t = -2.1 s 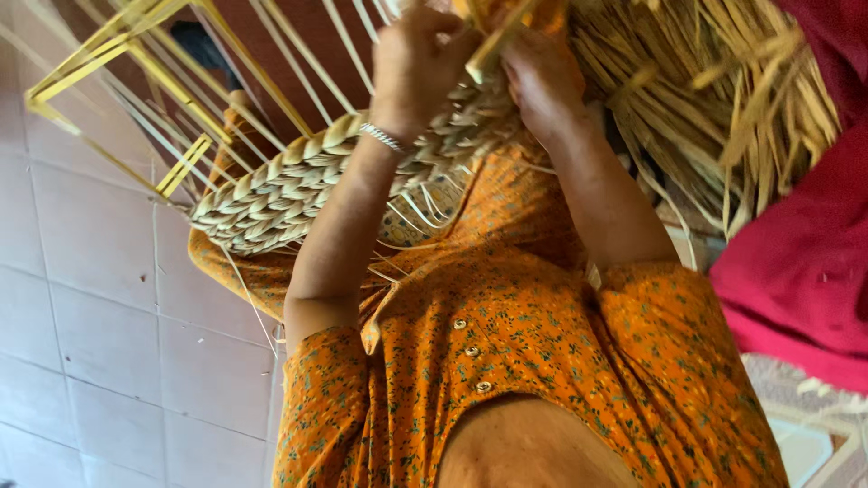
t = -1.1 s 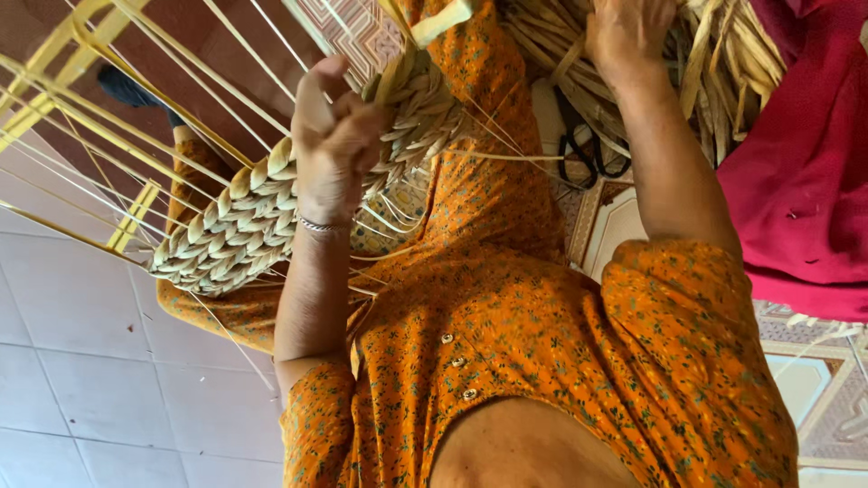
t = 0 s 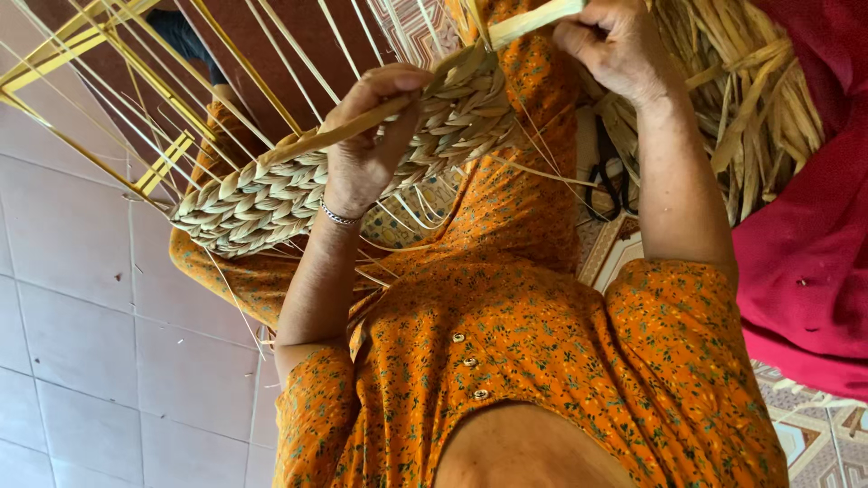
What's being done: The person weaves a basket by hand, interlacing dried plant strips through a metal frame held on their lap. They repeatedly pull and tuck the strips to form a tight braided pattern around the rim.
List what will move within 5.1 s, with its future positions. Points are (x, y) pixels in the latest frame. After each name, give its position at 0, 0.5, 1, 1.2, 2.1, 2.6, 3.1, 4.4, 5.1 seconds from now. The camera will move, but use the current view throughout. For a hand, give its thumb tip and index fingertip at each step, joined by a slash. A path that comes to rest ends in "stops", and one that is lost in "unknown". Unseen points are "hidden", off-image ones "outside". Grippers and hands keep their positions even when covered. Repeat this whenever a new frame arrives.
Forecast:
woven basket on yellow metal frame: (315, 174) (321, 174) (323, 172) (338, 160) (338, 160) (338, 160) (342, 154) (321, 171) (328, 167)
long wide dried plant strip: hidden (483, 41) (494, 48) (393, 27) (277, 157) (343, 133) (343, 133) (343, 133) (287, 239)
short tan dried plant strip: (359, 122) (408, 180) (399, 143) stops
pale dried plant strip: (536, 19) (557, 14) (557, 14) (557, 14) (557, 14) (553, 26) (497, 32) (292, 74) hidden
left hand: (414, 100)/(418, 86) (453, 69)/(443, 31) (408, 27)/(414, 37) (263, 54)/(267, 48) (26, 332)/(47, 332) (341, 166)/(321, 125) (482, 64)/(484, 43) (426, 113)/(407, 78) (403, 116)/(377, 100)
right hand: (560, 28)/(562, 35) (500, 38)/(491, 33) (554, 77)/(546, 48) (572, 48)/(575, 30) (560, 12)/(559, 0) (546, 59)/(532, 33) (547, 124)/(521, 63) (451, 45)/(458, 54) (466, 11)/(473, 11)

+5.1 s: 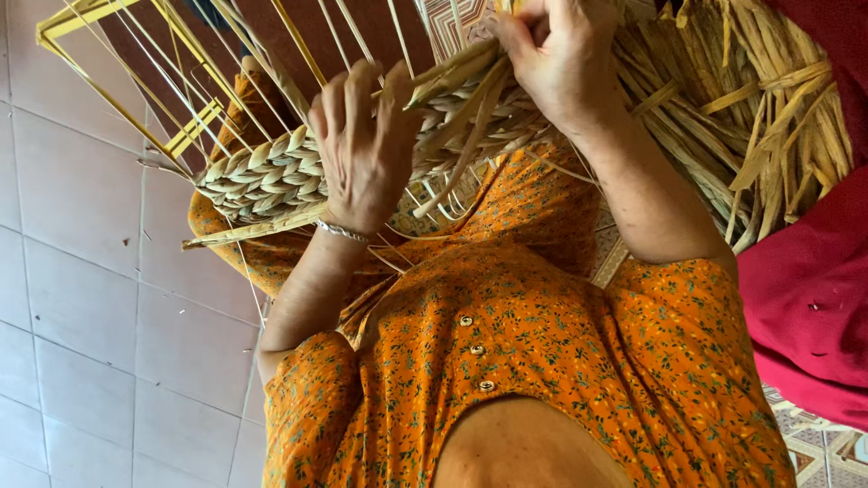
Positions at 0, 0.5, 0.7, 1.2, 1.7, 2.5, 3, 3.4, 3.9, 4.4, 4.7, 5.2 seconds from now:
long wide dried plant strip: (298, 220) (291, 154) (338, 66) (332, 40) (329, 66) (297, 104) (319, 125) (316, 120) (272, 234) stops
left hand: (428, 108)/(404, 88) (395, 91)/(391, 98) (446, 94)/(436, 69) (448, 47)/(432, 20) (432, 18)/(440, 9) (406, 99)/(390, 105) (451, 172)/(415, 108) (398, 130)/(378, 135) (431, 84)/(432, 67) (385, 98)/(423, 114) (404, 123)/(380, 66) (381, 126)/(377, 127)
right hand: (505, 8)/(513, 9) (473, 69)/(473, 60) (478, 56)/(490, 46) (494, 48)/(500, 38) (493, 45)/(492, 41) (469, 46)/(488, 57) (467, 25)/(449, 26) (462, 98)/(446, 77) (469, 61)/(474, 57) (458, 43)/(449, 26) (445, 73)/(446, 69) (441, 37)/(448, 43)

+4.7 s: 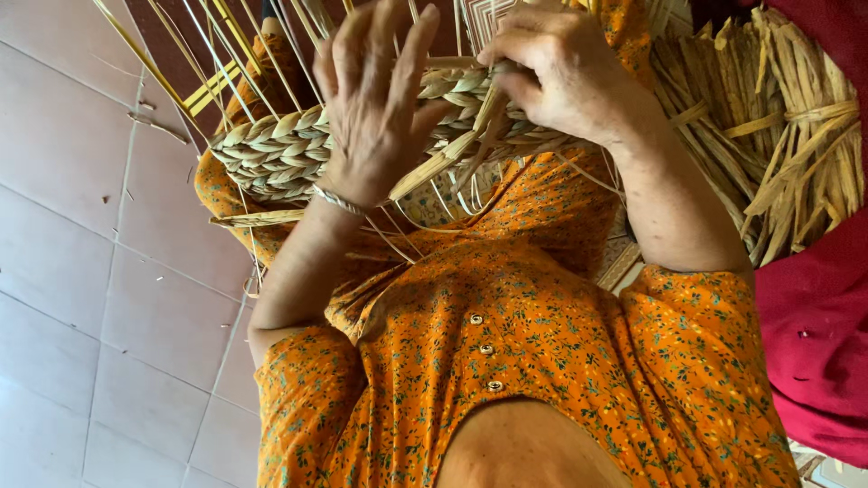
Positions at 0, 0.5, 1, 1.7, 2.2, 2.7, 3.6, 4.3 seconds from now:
woven basket on yellow metal frame: (393, 133) (387, 125) (391, 121) (395, 125) (390, 122) (399, 126) (403, 122) (414, 125)
long wide dried plant strip: (298, 216) (298, 216) (339, 200) (330, 60) (266, 39) (309, 164) (325, 132) (311, 151)
left hand: (445, 113)/(431, 51) (415, 113)/(410, 113) (457, 149)/(442, 126) (471, 61)/(448, 25) (439, 133)/(459, 123) (403, 118)/(391, 122) (413, 115)/(420, 102) (410, 63)/(407, 29)
right hand: (494, 67)/(496, 64) (496, 30)/(502, 37) (478, 20)/(472, 27) (489, 59)/(493, 50) (461, 48)/(474, 49) (460, 46)/(475, 56) (459, 107)/(447, 69) (465, 56)/(465, 53)

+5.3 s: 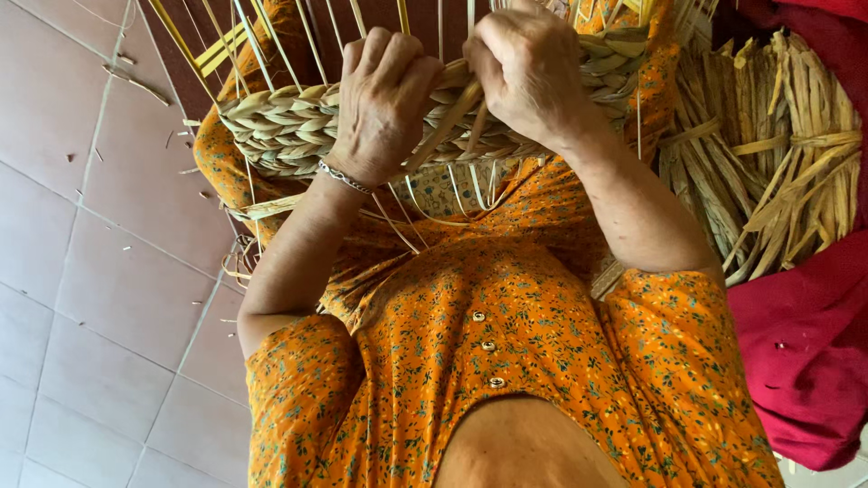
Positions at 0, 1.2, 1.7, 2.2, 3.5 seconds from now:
long wide dried plant strip: (298, 203) (336, 15) (308, 67) (380, 86) (418, 76)
left hand: (444, 72)/(436, 66) (445, 17)/(445, 15) (392, 87)/(429, 85) (389, 93)/(378, 93) outside
right hand: (472, 40)/(483, 50) (471, 59)/(477, 40) (452, 28)/(458, 37) (445, 30)/(462, 47) (451, 36)/(435, 7)

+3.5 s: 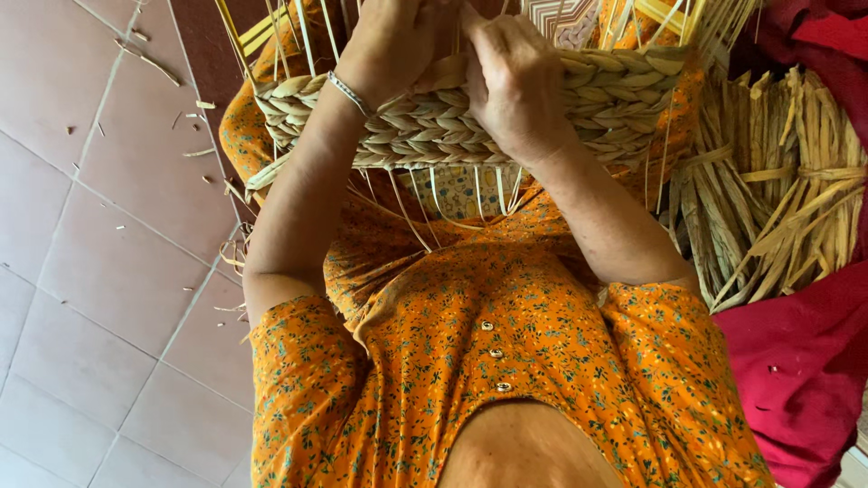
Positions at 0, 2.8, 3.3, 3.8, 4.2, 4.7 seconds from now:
woven basket on yellow metal frame: (454, 115) (486, 86) (486, 80) (503, 84) (477, 74) (473, 62)
long wide dried plant strip: (278, 165) (278, 165) (278, 165) (278, 165) (397, 92) (416, 86)
thin tapered dried plant strip: hidden hidden hidden (574, 5) (212, 65) (225, 78)
left hand: outside/(438, 4) (309, 72)/(337, 51) (317, 85)/(342, 65) (409, 83)/(413, 20) (144, 65)/(135, 38) (395, 26)/(385, 12)

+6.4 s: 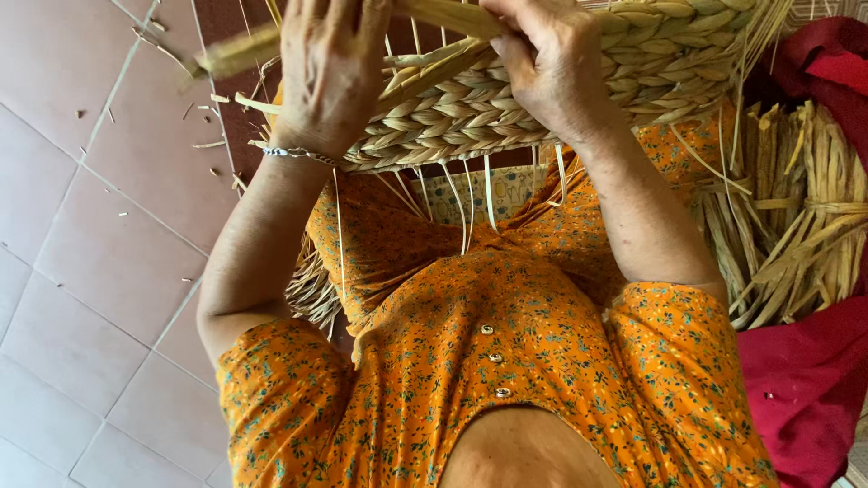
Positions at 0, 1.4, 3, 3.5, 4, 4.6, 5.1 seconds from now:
long wide dried plant strip: (407, 11) (431, 43) (464, 20) (479, 12) (388, 30) (381, 73) hidden
thin tapered dried plant strip: (393, 70) (393, 70) (393, 70) (393, 70) (289, 111) (429, 105) (411, 108)
left hand: (372, 28)/outside (414, 51)/(404, 48) (358, 27)/outside outside (434, 102)/(416, 43) (358, 81)/(352, 75) (393, 116)/(393, 99)
right hand: (504, 22)/(487, 10) (468, 48)/(471, 37) (490, 33)/(491, 22) (496, 16)/(490, 4) (472, 25)/(470, 35) (496, 3)/(484, 12) unknown

